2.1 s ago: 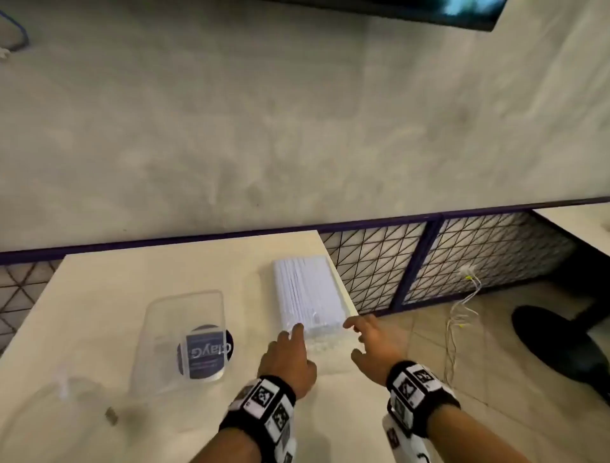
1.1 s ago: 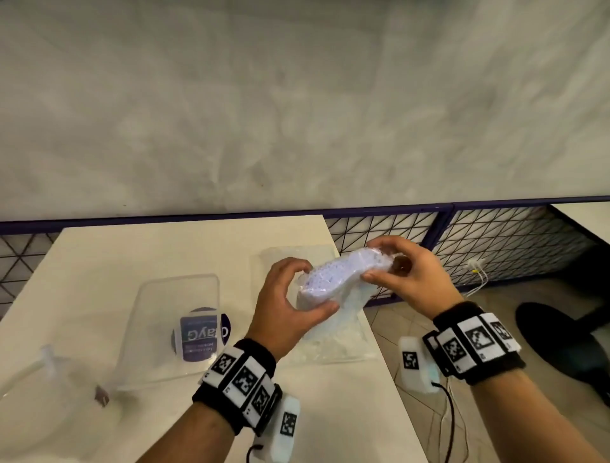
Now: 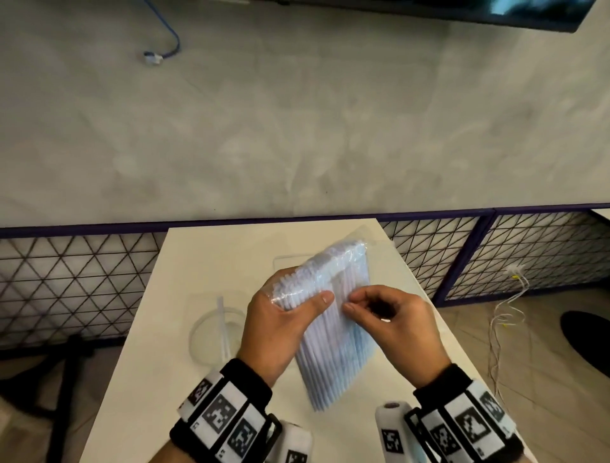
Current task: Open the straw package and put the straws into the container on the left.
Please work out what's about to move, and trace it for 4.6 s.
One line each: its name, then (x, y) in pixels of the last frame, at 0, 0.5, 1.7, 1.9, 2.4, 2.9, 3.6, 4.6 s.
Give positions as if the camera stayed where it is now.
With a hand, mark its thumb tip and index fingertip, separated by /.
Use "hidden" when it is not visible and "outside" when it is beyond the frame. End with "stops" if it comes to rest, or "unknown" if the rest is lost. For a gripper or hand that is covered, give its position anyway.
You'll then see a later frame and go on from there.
plastic package of pale blue straws: (329, 323) (332, 310) (329, 306) (330, 310) (330, 312) (332, 311) (344, 342) (327, 369)
left hand: (327, 296)/(316, 275) (326, 292)/(313, 272) (324, 292)/(308, 273) (326, 295)/(310, 276) (325, 299)/(311, 278) (327, 299)/(313, 277) (335, 349)/(323, 310) (323, 384)/(296, 325)
right hand: (346, 309)/(351, 304) (344, 306)/(346, 311) (348, 299)/(353, 310) (347, 299)/(353, 299) (335, 315)/(345, 300) (344, 307)/(352, 297) (378, 249)/(409, 250) (358, 333)/(331, 316)

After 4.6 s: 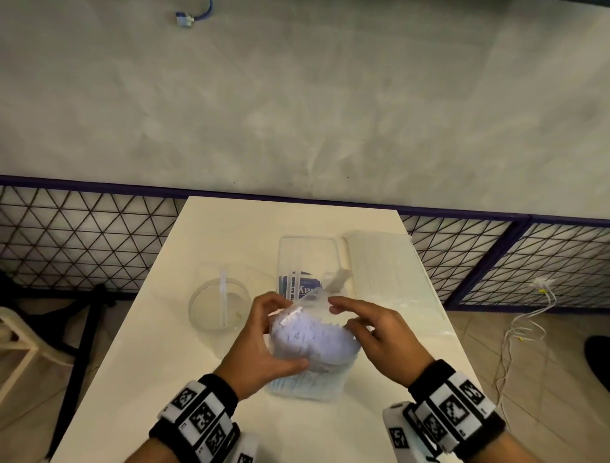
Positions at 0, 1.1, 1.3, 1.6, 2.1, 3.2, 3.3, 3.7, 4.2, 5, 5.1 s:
plastic package of pale blue straws: (313, 351) (320, 374) (321, 368) (316, 371) (316, 371) (305, 376) (288, 373) (211, 374) (165, 378) (169, 379) (163, 381)
bunch of pale blue straws: hidden hidden hidden hidden hidden hidden hidden hidden (202, 361) (194, 355) (190, 349)
left hand: (309, 365)/(290, 305) (310, 417)/(304, 339) (314, 401)/(307, 341) (309, 404)/(301, 342) (305, 409)/(299, 348) (312, 402)/(293, 349) (295, 400)/(276, 349) (223, 405)/(203, 355) (167, 410)/(163, 356) (179, 405)/(162, 358) (170, 409)/(161, 358)
right hand: (353, 322)/(328, 300) (331, 422)/(325, 336) (328, 407)/(326, 338) (323, 407)/(323, 342) (320, 405)/(320, 348) (310, 414)/(307, 348) (300, 419)/(296, 349) (235, 403)/(232, 343) (201, 378)/(197, 364) (201, 366)/(198, 367) (198, 358)/(196, 352)

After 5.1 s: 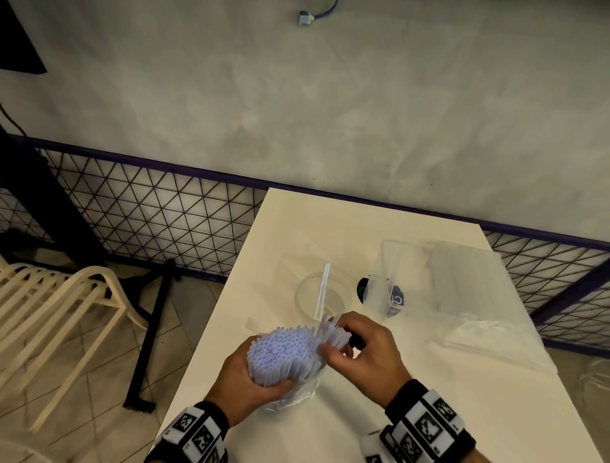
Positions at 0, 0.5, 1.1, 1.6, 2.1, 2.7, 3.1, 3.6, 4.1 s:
plastic package of pale blue straws: (286, 364) (284, 361) (285, 362) (286, 355) (278, 353) (276, 352) (277, 351) (276, 348) (282, 356)
bunch of pale blue straws: (332, 339) (325, 336) (326, 326) (327, 308) (323, 228) (327, 258) (310, 280) stops
left hand: (300, 392)/(278, 340) (297, 389)/(276, 340) (298, 383)/(279, 343) (296, 383)/(276, 336) (284, 376)/(267, 342) (282, 374)/(266, 342) (281, 372)/(267, 341) (289, 371)/(271, 337) (290, 377)/(275, 341)
right hand: (323, 348)/(329, 342) (312, 339)/(311, 332) (304, 328)/(309, 320) (318, 303)/(323, 315) (349, 215)/(354, 224) (332, 248)/(336, 256) (316, 277)/(334, 246) (313, 342)/(297, 301) (313, 358)/(305, 328)

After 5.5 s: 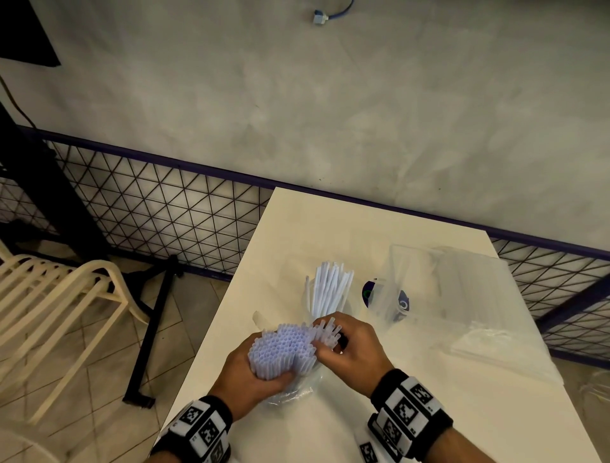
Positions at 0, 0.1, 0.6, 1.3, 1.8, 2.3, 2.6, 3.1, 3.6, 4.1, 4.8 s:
bunch of pale blue straws: (327, 335) (327, 334) (330, 326) (332, 316) (331, 305) (347, 276) (368, 243) (342, 279) hidden hidden hidden
right hand: (315, 344)/(312, 337) (315, 340)/(314, 336) (315, 329)/(313, 320) (318, 305)/(316, 309) (327, 271)/(320, 289) (354, 208)/(360, 233) (382, 172)/(383, 194) (328, 243)/(336, 252) (347, 239)/(342, 236) (314, 305)/(319, 253) (320, 277)/(316, 270)

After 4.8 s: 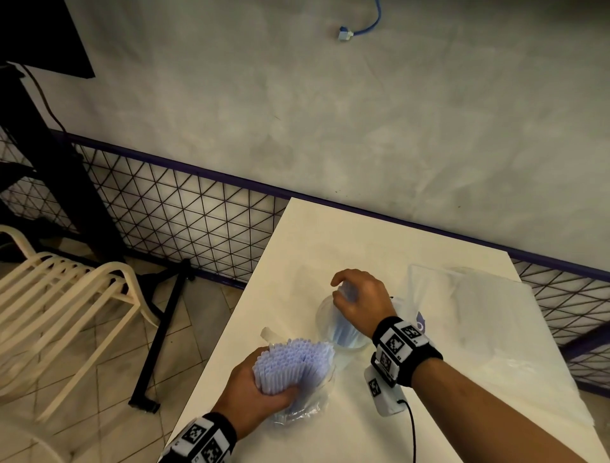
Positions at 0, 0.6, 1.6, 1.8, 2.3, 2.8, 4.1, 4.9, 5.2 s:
bunch of pale blue straws: hidden hidden (333, 365) (333, 360) (333, 350) (336, 343) (381, 275) (356, 309) hidden
left hand: (296, 393)/(285, 355) (297, 395)/(287, 361) (304, 404)/(290, 363) (306, 405)/(291, 363) (304, 402)/(291, 364) (304, 402)/(291, 366) (299, 397)/(288, 362) stops
right hand: (335, 295)/(332, 287) (345, 363)/(314, 334) (324, 373)/(325, 372) (323, 367)/(325, 365) (321, 358)/(324, 361) (326, 341)/(322, 342) (390, 228)/(383, 232) (343, 297)/(356, 264) (345, 308)/(369, 256)

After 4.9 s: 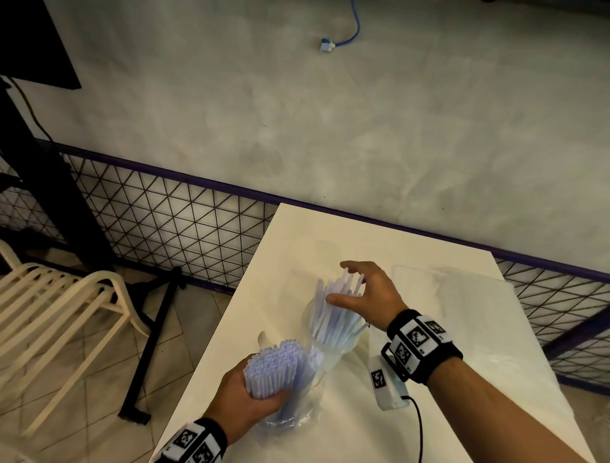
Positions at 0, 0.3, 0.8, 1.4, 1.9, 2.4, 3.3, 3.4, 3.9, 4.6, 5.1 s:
bunch of pale blue straws: hidden hidden hidden hidden hidden (321, 377) (327, 361) (328, 360) (327, 348) (329, 328) (356, 278)
right hand: (328, 298)/(340, 265) (329, 308)/(352, 257) (309, 327)/(329, 267) (317, 301)/(319, 275) (305, 378)/(306, 326) (303, 388)/(307, 374) (314, 363)/(312, 353) (314, 362)/(313, 353) (315, 347)/(315, 347) (323, 304)/(329, 311) (359, 232)/(354, 236)

